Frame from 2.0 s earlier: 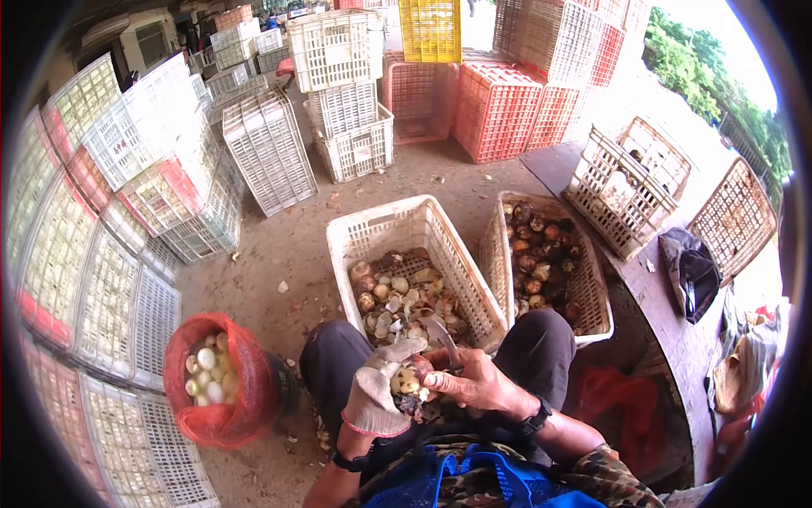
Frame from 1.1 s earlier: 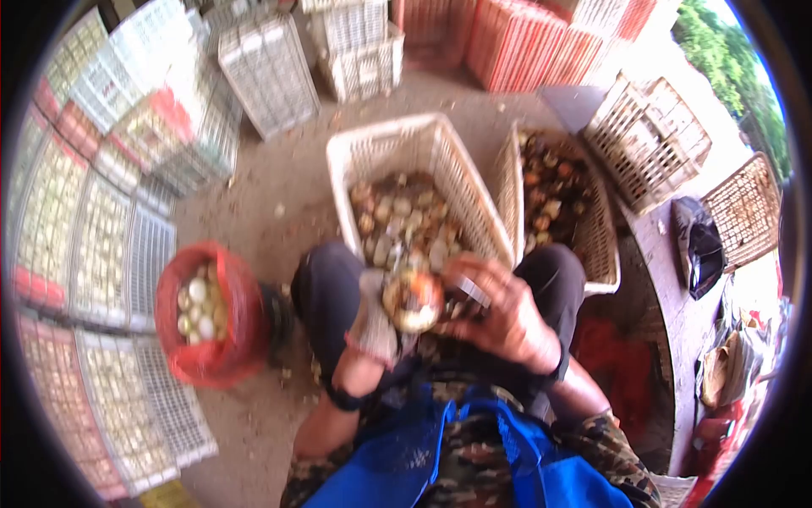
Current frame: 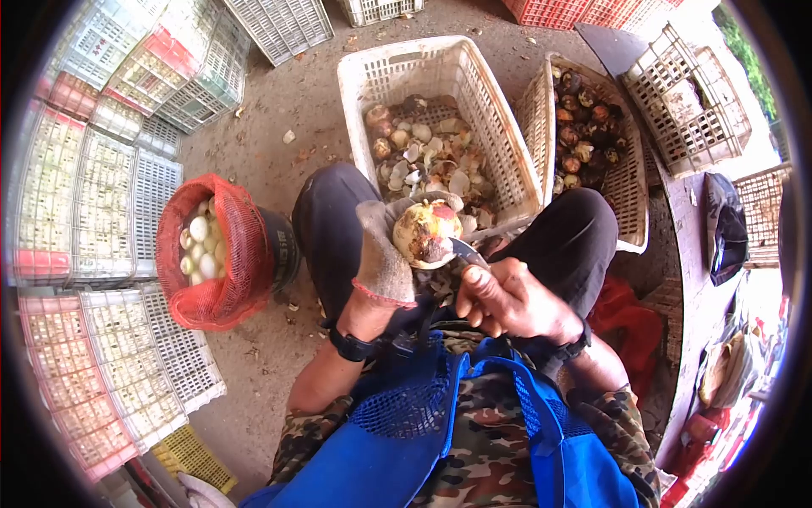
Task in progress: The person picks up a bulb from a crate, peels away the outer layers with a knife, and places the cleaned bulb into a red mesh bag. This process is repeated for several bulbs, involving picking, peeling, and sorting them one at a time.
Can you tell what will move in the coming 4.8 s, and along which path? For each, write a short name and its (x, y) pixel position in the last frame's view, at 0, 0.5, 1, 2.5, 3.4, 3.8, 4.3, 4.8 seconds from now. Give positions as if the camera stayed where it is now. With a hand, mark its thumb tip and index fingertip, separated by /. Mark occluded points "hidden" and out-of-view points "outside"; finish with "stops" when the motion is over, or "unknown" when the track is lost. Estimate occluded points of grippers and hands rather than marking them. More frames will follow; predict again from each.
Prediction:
onion-like bulb: (426, 234) (436, 255) (440, 232) (436, 231) (457, 270) (440, 234) (401, 212) (414, 214)
curved paring knife: (475, 258) (474, 274) (466, 266) (481, 222) (506, 222) (511, 247) (510, 206) (462, 234)
left hand: (387, 189)/(449, 201) (397, 192)/(474, 226) (390, 202)/(458, 196) (390, 213)/(433, 204) (431, 212)/(478, 244) (435, 212)/(452, 204) (350, 188)/(404, 175) (394, 194)/(415, 177)
right hand: (468, 270)/(465, 315) (474, 282)/(478, 327) (463, 273)/(459, 327) (445, 278)/(469, 212) (490, 282)/(483, 253) (472, 268)/(472, 249) (479, 242)/(487, 205) (452, 252)/(460, 269)

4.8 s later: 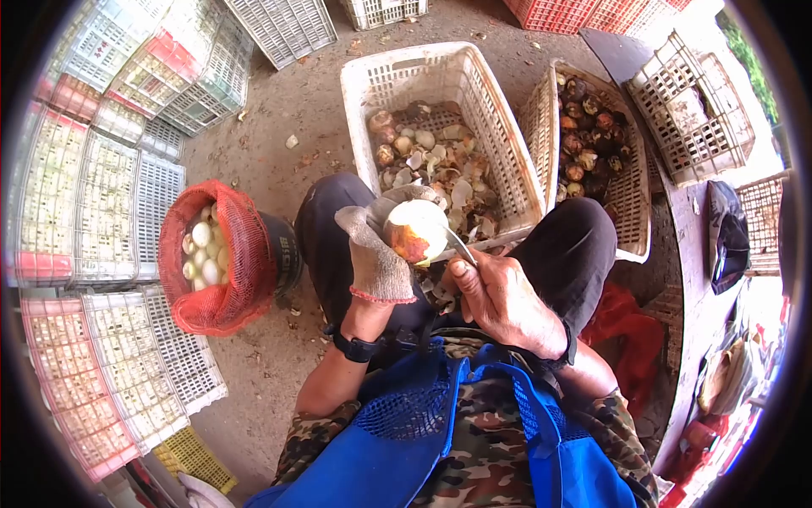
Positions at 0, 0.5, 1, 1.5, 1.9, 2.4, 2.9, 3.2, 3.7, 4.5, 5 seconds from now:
onion-like bulb: (416, 231) (413, 230) (418, 238) (412, 242) (421, 263) (421, 266) (435, 265) (441, 269) (440, 269) (434, 283) (429, 283)
curved paring knife: (464, 251) (459, 262) (457, 259) (470, 262) (467, 289) (467, 301) (478, 281) (489, 269) (498, 280) (508, 274) (504, 275)
left hand: (396, 212)/(418, 192) (355, 211)/(413, 198) (372, 227)/(423, 218) (374, 222)/(412, 210) (399, 238)/(437, 229) (347, 234)/(436, 227) (393, 236)/(435, 226) (402, 245)/(443, 233) (407, 255)/(440, 232) (375, 250)/(450, 244) (379, 248)/(439, 243)
right hand: (454, 269)/(461, 285) (449, 282)/(454, 301) (442, 275)/(448, 288) (473, 281)/(465, 316) (467, 306)/(463, 352) (468, 321)/(481, 320) (448, 309)/(471, 259) (456, 307)/(472, 270) (461, 307)/(470, 294) (449, 321)/(470, 286) (449, 318)/(460, 296)

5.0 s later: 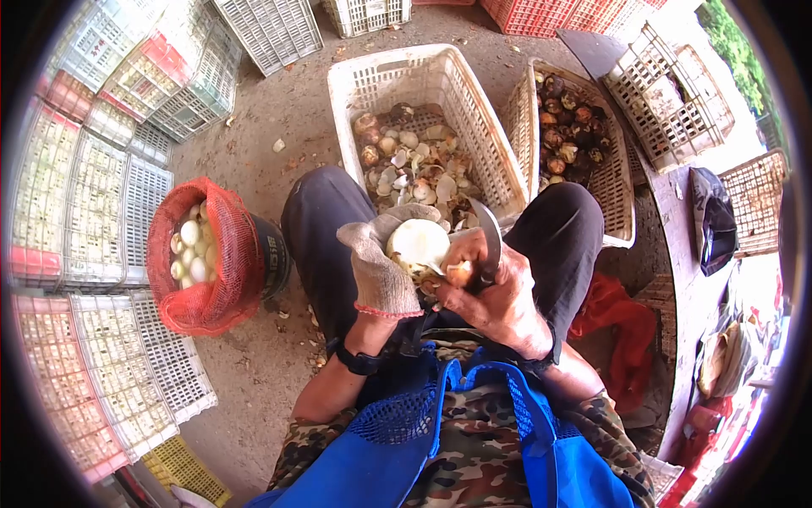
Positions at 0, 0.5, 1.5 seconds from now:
curved paring knife: (491, 239) (509, 216) (505, 228)
left hand: (368, 215)/(426, 214) (351, 219)/(444, 230) (359, 223)/(425, 216)

